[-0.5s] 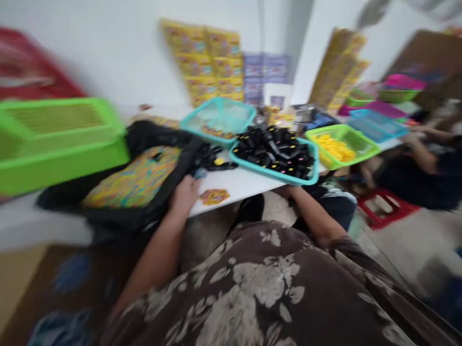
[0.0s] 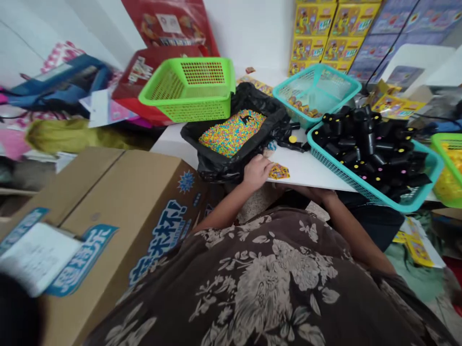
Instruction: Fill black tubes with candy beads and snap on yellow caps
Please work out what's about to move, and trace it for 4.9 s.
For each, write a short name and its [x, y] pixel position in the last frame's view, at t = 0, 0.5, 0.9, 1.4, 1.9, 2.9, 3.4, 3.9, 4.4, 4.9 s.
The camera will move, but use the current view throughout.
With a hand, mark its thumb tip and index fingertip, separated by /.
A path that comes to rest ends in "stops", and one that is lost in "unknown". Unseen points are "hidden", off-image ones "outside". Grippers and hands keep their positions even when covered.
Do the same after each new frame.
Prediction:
black tube with yellow cap: [292, 139] [292, 139] [292, 139] [292, 139] [297, 149] [308, 174] [312, 175] [310, 173] [313, 177] [319, 179]
yellow printed label sleeve: hidden hidden [291, 170] [303, 164] [271, 157] [299, 170] [303, 168] [299, 180] [300, 179] [305, 177]
left hand: [272, 164]/[270, 168] [271, 173]/[273, 175] [285, 176]/[289, 174] [299, 170]/[297, 165] [278, 159]/[272, 168] [306, 173]/[294, 183] [304, 172]/[294, 178] [303, 182]/[290, 182] [301, 181]/[290, 183] [305, 179]/[293, 181]

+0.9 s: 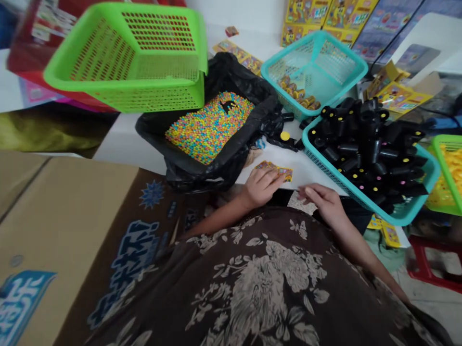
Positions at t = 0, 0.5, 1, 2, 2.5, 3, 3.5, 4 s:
black tube with yellow cap: [284, 136] [284, 136] [290, 150] [303, 182] [307, 186] [306, 187] [310, 192] [317, 194]
yellow printed label sleeve: [284, 174] [298, 172] [261, 162] [294, 179] [298, 177] [293, 193] [295, 192] [300, 189]
left hand: [276, 181]/[282, 178] [294, 180]/[291, 171] [270, 167]/[262, 175] [302, 186]/[286, 192] [300, 183]/[287, 188] [298, 198]/[283, 194] [296, 196]/[283, 193] [300, 193]/[286, 191]
right hand: [303, 192]/[298, 194] [301, 169]/[301, 175] [284, 143]/[279, 140] [293, 186]/[297, 186] [301, 186]/[303, 183] [306, 183]/[310, 179] [307, 188]/[307, 181] [316, 190]/[309, 181]

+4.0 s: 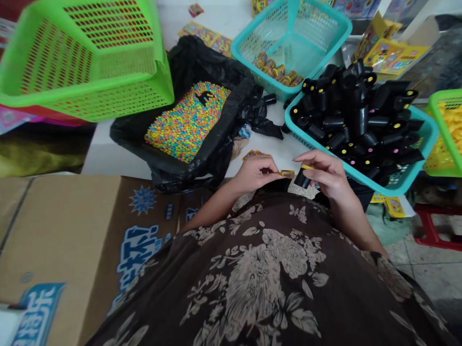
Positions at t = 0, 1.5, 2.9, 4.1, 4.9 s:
black tube with yellow cap: [304, 177] [295, 162] [297, 163] [289, 164] [289, 156]
yellow printed label sleeve: [287, 174] [278, 170] [285, 173] [284, 169] [288, 152]
left hand: [287, 178]/[275, 178] [278, 176]/[281, 166] [289, 163]/[288, 169] [288, 156]/[287, 164] [286, 145]/[287, 150]
right hand: [301, 173]/[295, 164] [281, 167]/[290, 161] [284, 161]/[295, 161] [282, 172]/[281, 157] [287, 166]/[288, 152]

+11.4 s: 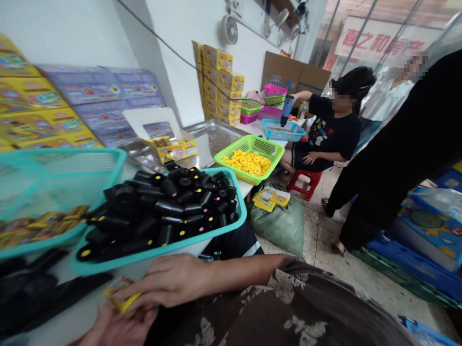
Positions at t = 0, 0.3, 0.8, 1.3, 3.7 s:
black tube with yellow cap: [126, 298] [146, 291] [135, 301] [136, 304] hidden
yellow printed label sleeve: [120, 292] [144, 287] [130, 300] [131, 302] hidden
right hand: [132, 302]/[120, 294] [147, 291]/[131, 294] [139, 304]/[130, 299] [140, 304]/[134, 301] [232, 252]/[234, 255]

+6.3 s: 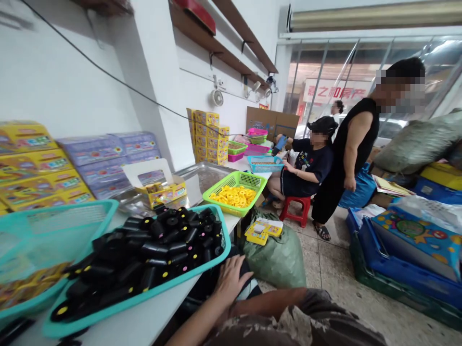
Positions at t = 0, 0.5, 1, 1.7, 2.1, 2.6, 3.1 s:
black plastic tube: hidden hidden hidden hidden [167, 256] [158, 227] outside
left hand: [252, 269]/[251, 260] [224, 287]/[227, 275] outside outside outside outside outside

